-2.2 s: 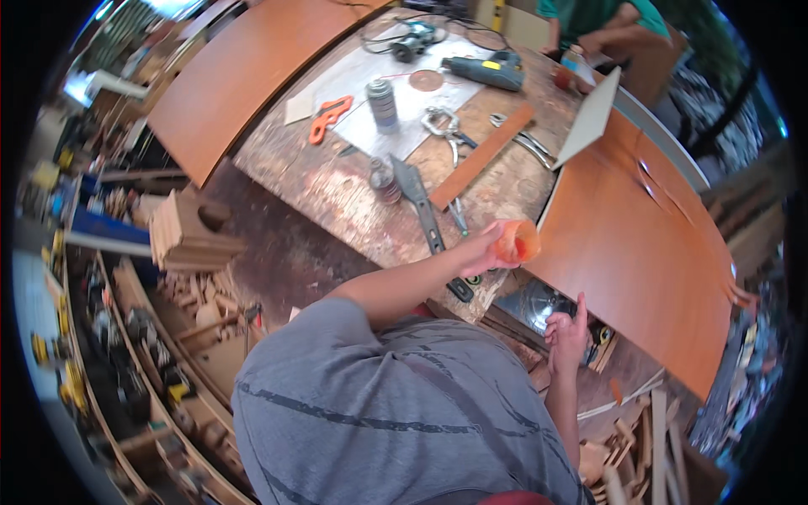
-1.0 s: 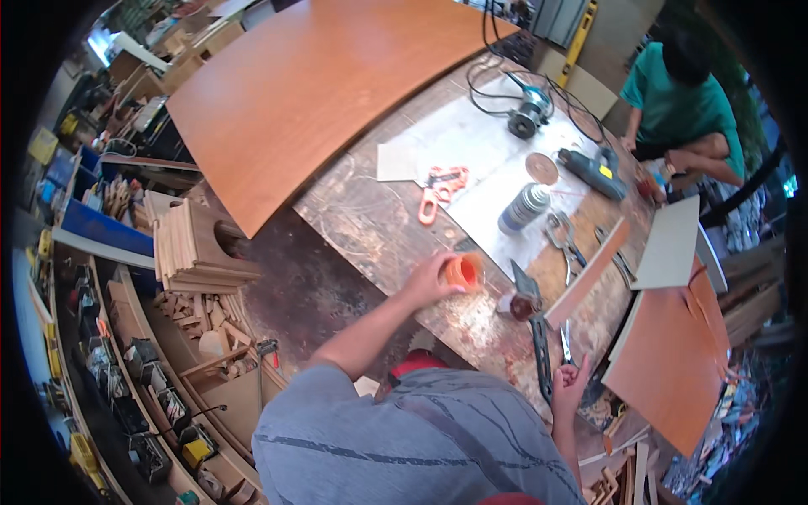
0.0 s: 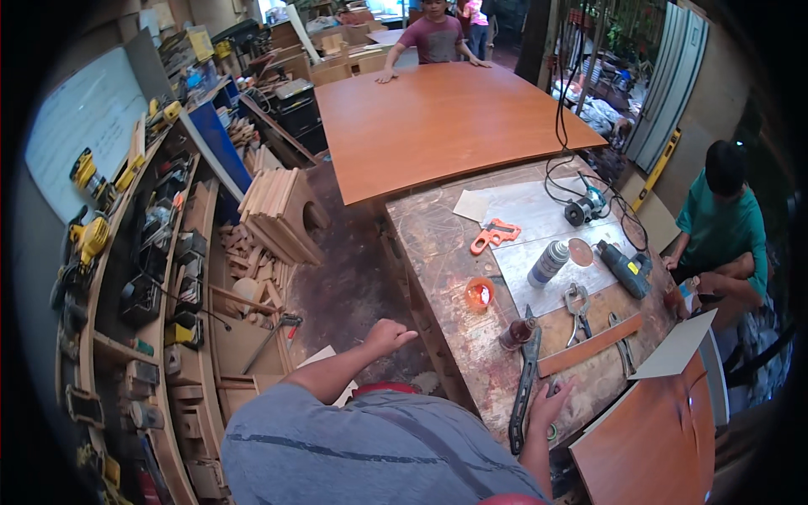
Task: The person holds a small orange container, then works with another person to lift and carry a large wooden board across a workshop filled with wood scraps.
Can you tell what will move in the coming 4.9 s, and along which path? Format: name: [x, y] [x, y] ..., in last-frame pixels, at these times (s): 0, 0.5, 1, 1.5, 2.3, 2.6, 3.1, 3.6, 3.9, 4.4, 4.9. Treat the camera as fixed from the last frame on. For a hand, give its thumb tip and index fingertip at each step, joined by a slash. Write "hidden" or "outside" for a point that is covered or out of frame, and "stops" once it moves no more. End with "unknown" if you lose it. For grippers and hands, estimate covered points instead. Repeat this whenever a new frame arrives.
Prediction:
left hand: [412, 332]/[400, 335] [425, 277]/[418, 279] [410, 307]/[412, 291] [311, 268]/[307, 274] [327, 158]/[336, 145] [321, 136]/[326, 126] [318, 124]/[326, 118] [317, 120]/[324, 117] [315, 110]/[320, 106] [321, 118]/[331, 111] [357, 108]/[363, 99]
right hand: [547, 384]/[576, 373] [584, 389]/[611, 390] [541, 315]/[584, 315] [407, 233]/[433, 207] [378, 182]/[399, 169] [379, 163]/[399, 152] [384, 147]/[403, 140] unknown

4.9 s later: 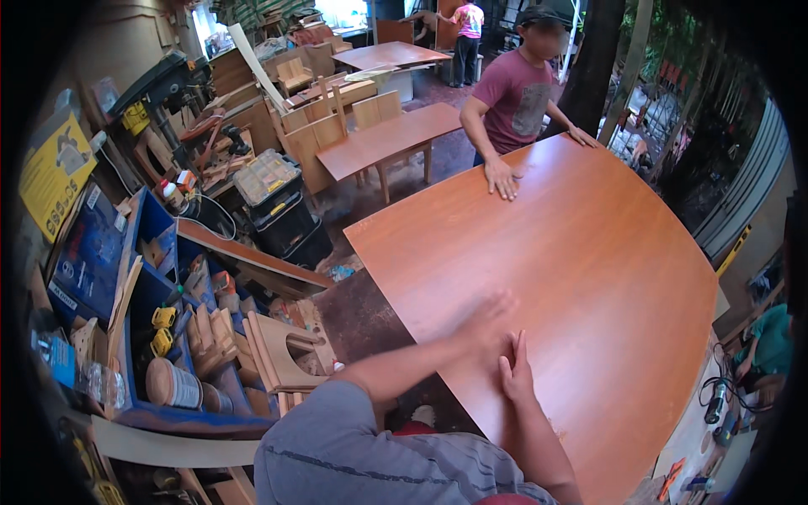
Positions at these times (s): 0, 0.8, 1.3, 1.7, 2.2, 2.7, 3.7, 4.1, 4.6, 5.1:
left hand: [508, 330]/[510, 298] [551, 456]/[571, 434] [408, 268]/[405, 246] [298, 277]/[302, 282] [382, 382]/[375, 381] [427, 404]/[436, 388] [434, 261]/[426, 237] [375, 220]/[360, 208] [427, 241]/[410, 220] [508, 348]/[505, 317]
right hand: [515, 358]/[532, 339] [580, 482]/[607, 476] [467, 385]/[493, 352] [496, 372]/[525, 345] [611, 433]/[624, 436] [498, 429]/[519, 399] [614, 454]/[635, 458] [612, 450]/[629, 455] [619, 434]/[637, 438] [528, 440]/[559, 416]

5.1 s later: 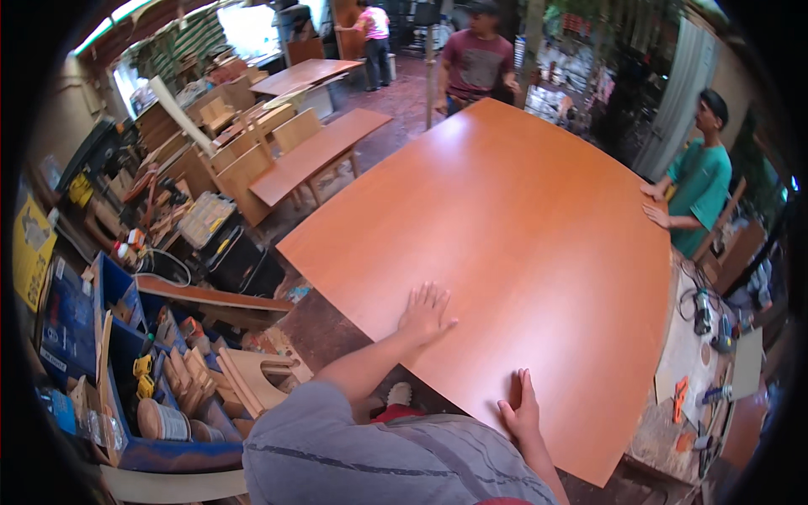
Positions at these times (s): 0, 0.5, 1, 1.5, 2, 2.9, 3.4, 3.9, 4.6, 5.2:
left hand: [454, 316]/[444, 288] [509, 416]/[521, 386] [380, 296]/[371, 270] [336, 217]/[320, 206] [467, 315]/[467, 287] [328, 229]/[310, 217] [362, 249]/[344, 228] [421, 291]/[415, 260] [542, 437]/[561, 410] [407, 305]/[406, 283]
right hand: [502, 399]/[526, 369] [584, 402]/[610, 389] [596, 403]/[620, 395] [587, 401]/[611, 396] [590, 399]/[613, 396] [589, 399]/[610, 398] [589, 401]/[611, 398] [549, 396]/[574, 386] [609, 431]/[628, 425] [430, 389]/[429, 361]

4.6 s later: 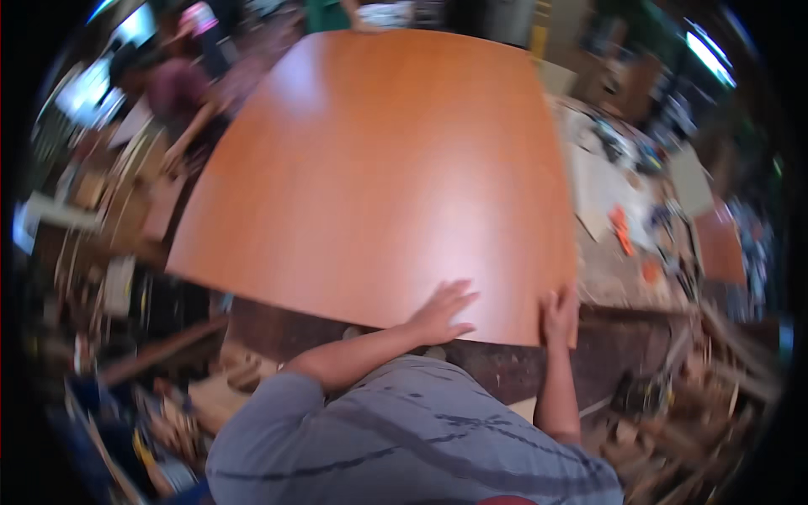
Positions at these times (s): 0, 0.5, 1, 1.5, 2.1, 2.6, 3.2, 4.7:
left hand: [466, 325]/[470, 291] [276, 268]/[265, 250] [250, 231]/[229, 221] [467, 192]/[444, 169] [595, 314]/[609, 293] [444, 172]/[435, 151] [215, 187]/[204, 181] [599, 268]/[599, 256]
right hand: [544, 287]/[563, 273] [322, 333]/[309, 308] [574, 303]/[594, 299] [575, 428]/[589, 424] [548, 447]/[561, 452] [560, 258]/[579, 241] [501, 241]/[516, 220] [553, 338]/[566, 321]

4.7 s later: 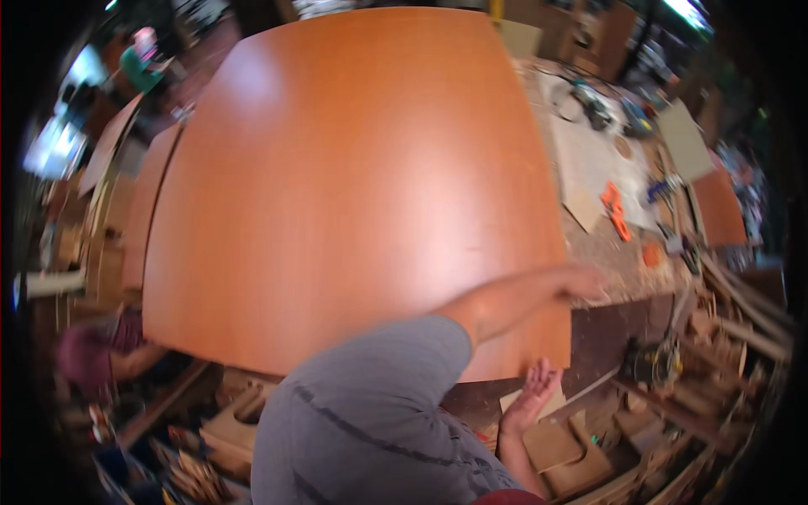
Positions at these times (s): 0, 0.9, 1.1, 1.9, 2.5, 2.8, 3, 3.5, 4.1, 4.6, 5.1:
left hand: [598, 285]/[599, 265] [163, 246]/[162, 243] [166, 240]/[168, 240] [162, 234]/[165, 238] [164, 234]/[168, 239] [161, 234]/[167, 242] [164, 249]/[167, 252] [182, 226]/[166, 220] [331, 130]/[306, 118] [605, 306]/[605, 283] [413, 273]/[410, 270]
right hand: [535, 391]/[555, 359] [330, 212]/[340, 183] [329, 210]/[340, 182] [323, 210]/[337, 183] unknown

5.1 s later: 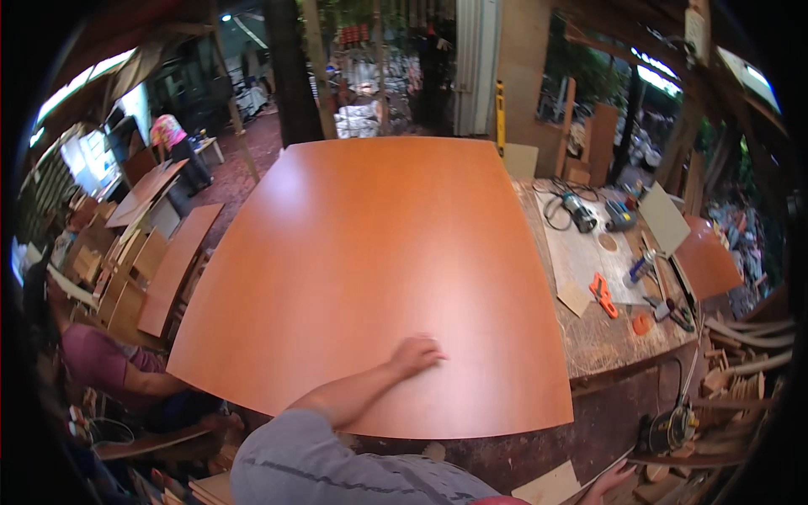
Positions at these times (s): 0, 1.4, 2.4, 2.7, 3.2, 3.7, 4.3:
left hand: [443, 355]/[441, 354] [239, 297]/[221, 290] [321, 353]/[301, 333] [288, 336]/[273, 318] [237, 302]/[224, 290] [238, 302]/[225, 290] unknown
right hand: [624, 458]/[634, 461] [417, 332]/[434, 310] [432, 355]/[443, 325] [445, 348]/[462, 321] [467, 343]/[489, 324] [473, 343]/[494, 327] [476, 344]/[498, 327]

